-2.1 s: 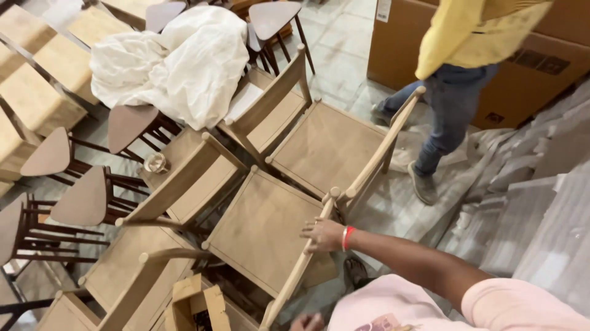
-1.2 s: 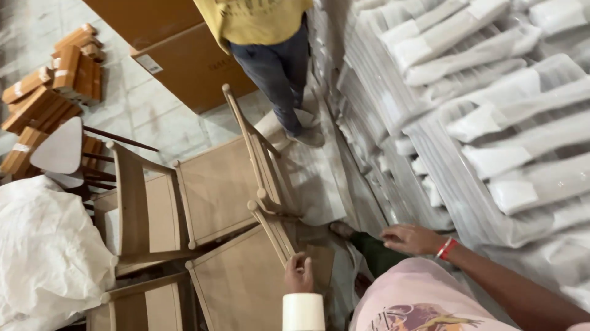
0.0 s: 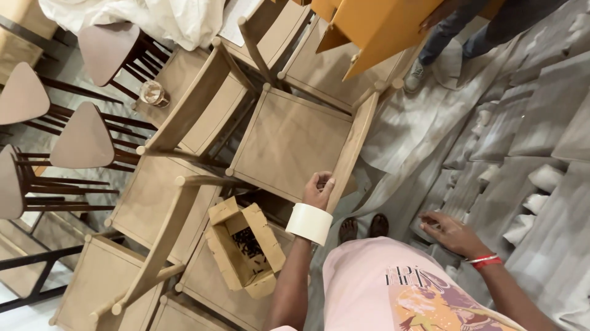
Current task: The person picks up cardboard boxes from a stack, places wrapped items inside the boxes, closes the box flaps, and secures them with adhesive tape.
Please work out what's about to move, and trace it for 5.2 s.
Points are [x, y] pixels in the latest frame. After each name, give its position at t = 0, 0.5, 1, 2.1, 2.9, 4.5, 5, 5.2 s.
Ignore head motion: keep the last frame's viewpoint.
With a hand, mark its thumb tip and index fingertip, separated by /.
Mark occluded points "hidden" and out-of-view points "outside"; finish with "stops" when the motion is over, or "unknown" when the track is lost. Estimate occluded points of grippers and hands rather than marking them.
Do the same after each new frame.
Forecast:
orange cardboard box: hidden [336, 44] [288, 122] [446, 159] outside outside outside outside
roll of clear packing tape: [310, 223] [310, 137] [284, 159] [284, 212] outside outside outside outside
left hand: [334, 180]/[331, 176] [287, 93]/[304, 87] [285, 123]/[264, 142] [352, 209]/[373, 145] outside outside outside outside
right hand: [422, 226]/[422, 217] [426, 227]/[425, 220] [449, 236]/[450, 231] [442, 197]/[465, 165] outside outside outside outside

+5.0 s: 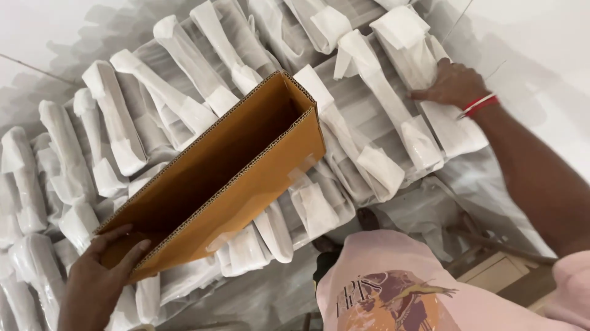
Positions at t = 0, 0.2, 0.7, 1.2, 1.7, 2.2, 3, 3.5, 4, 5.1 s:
orange cardboard box: [221, 179] [224, 178] [226, 177] [242, 195] [219, 197] [215, 188] [234, 186] [250, 202] [231, 181] [233, 167]
white foam-wrapped flat item: [431, 81] [430, 81] [331, 54] [172, 173] [232, 198] [237, 206] [267, 186] [244, 196] [224, 194] hidden
left hand: [144, 245]/[129, 232] [148, 243]/[129, 230] [144, 237]/[126, 220] [136, 248]/[127, 223] [135, 247]/[128, 224] [126, 256]/[124, 233] [146, 267]/[129, 247] [153, 279]/[139, 254] [118, 259]/[100, 256] [155, 229]/[128, 227]
right hand: [405, 100]/[442, 74] [407, 99]/[445, 66] [329, 77]/[345, 42] [250, 162]/[222, 123] [273, 156]/[245, 154] [287, 161]/[283, 151] [342, 124]/[341, 123] [358, 105]/[340, 88] [293, 132]/[285, 109] [308, 110]/[297, 98]

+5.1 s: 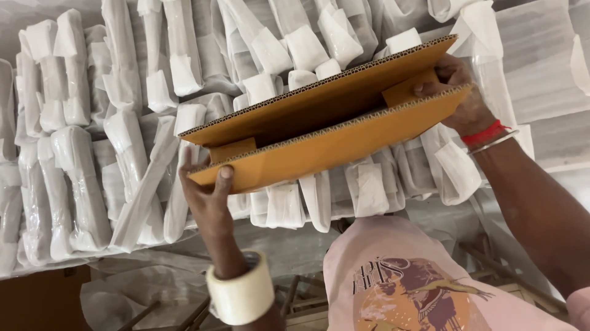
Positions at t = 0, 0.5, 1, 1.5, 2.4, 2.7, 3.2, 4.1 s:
orange cardboard box: [323, 124] [323, 125] [331, 125] [319, 129] [332, 135] [324, 144] [330, 144] [328, 137]
roll of clear packing tape: [240, 289] [221, 268] [217, 262] [209, 275] [249, 294] [246, 296] [303, 84] [349, 46]
left hand: [229, 166]/[197, 154] [234, 145]/[223, 130] [235, 144]/[228, 130] [239, 144]/[189, 116] [311, 172]/[299, 138] [308, 172]/[297, 141] outside outside
right hand: [423, 84]/[416, 67] [424, 72]/[414, 65] [422, 74]/[442, 48] [353, 172]/[339, 125] [384, 171]/[373, 161] [382, 75]/[351, 48] [326, 139]/[340, 69] [337, 97]/[385, 47]

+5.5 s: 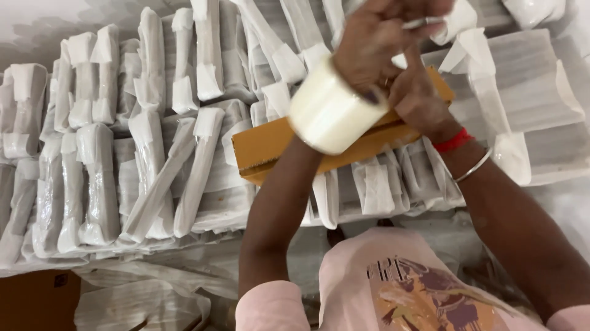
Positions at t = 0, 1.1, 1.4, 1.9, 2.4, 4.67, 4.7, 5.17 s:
orange cardboard box: [341, 133] [358, 81] [325, 113] [273, 109] [285, 135] [322, 134] [322, 135] [311, 128]
roll of clear packing tape: [334, 110] [199, 201] [194, 223] [228, 231] [240, 297] [316, 76] [317, 74] [331, 41]
left hand: [410, 42]/outside [330, 86]/[284, 3] [321, 57]/[300, 1] [269, 96]/[264, 81] [306, 156]/[250, 127] unknown
right hand: [400, 99]/[400, 22] [418, 88]/[408, 56] [393, 53]/[355, 45] [343, 147]/[329, 84] [333, 89]/[330, 69] [321, 121]/[335, 72] [321, 116]/[338, 70] [317, 90]/[355, 53]

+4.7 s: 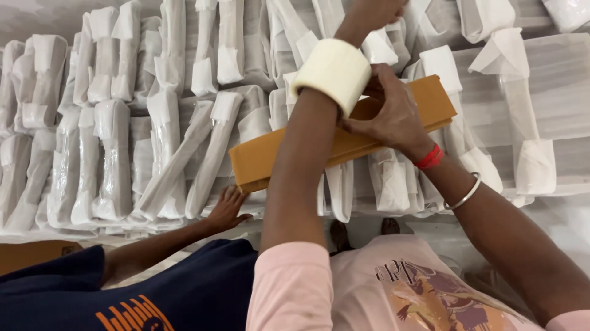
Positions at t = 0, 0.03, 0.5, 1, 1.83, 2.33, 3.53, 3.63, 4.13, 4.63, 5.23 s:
orange cardboard box: [343, 133] [343, 134] [333, 126] [332, 137] [332, 137] [332, 137] [324, 144] [313, 148] [331, 144] [324, 149] [324, 136]
roll of clear packing tape: [335, 75] [336, 73] [357, 41] [363, 57] [367, 86] [384, 89] [415, 175] [409, 180] [413, 178] [408, 174] [403, 170]
right hand: [339, 120]/[359, 73] [340, 116]/[362, 70] [338, 89]/[380, 54] [380, 65]/[376, 61] [382, 69]/[382, 61] [392, 92]/[409, 52] [429, 164]/[421, 159] [423, 159]/[417, 159] [411, 157]/[405, 150] [412, 156]/[403, 152] [407, 161]/[399, 163]

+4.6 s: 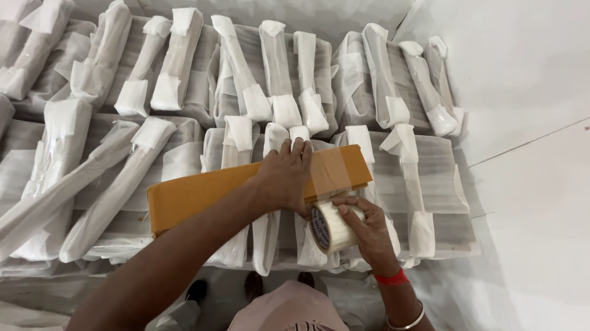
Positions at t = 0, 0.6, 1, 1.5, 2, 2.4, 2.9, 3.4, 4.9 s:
orange cardboard box: [261, 190] [263, 177] [260, 176] [260, 177] [260, 177] [260, 177] [266, 171] [269, 165] [298, 167]
roll of clear packing tape: [336, 225] [332, 221] [325, 218] [332, 228] [322, 272] [356, 258] [340, 192] [333, 203] [233, 256]
left hand: [307, 223]/[303, 146] [307, 201]/[302, 150] [310, 210]/[309, 136] [363, 215]/[365, 203] [352, 202]/[351, 201] [338, 198]/[338, 191] [336, 140]/[321, 127] [335, 139]/[313, 140] [211, 175]/[206, 173]
right hand: [342, 208]/[334, 204] [337, 213]/[329, 213] [336, 199]/[327, 197] [353, 216]/[359, 189] [320, 258]/[317, 255] [363, 243]/[347, 241] [351, 190]/[353, 175] [354, 198]/[349, 186] [242, 253]/[233, 237]

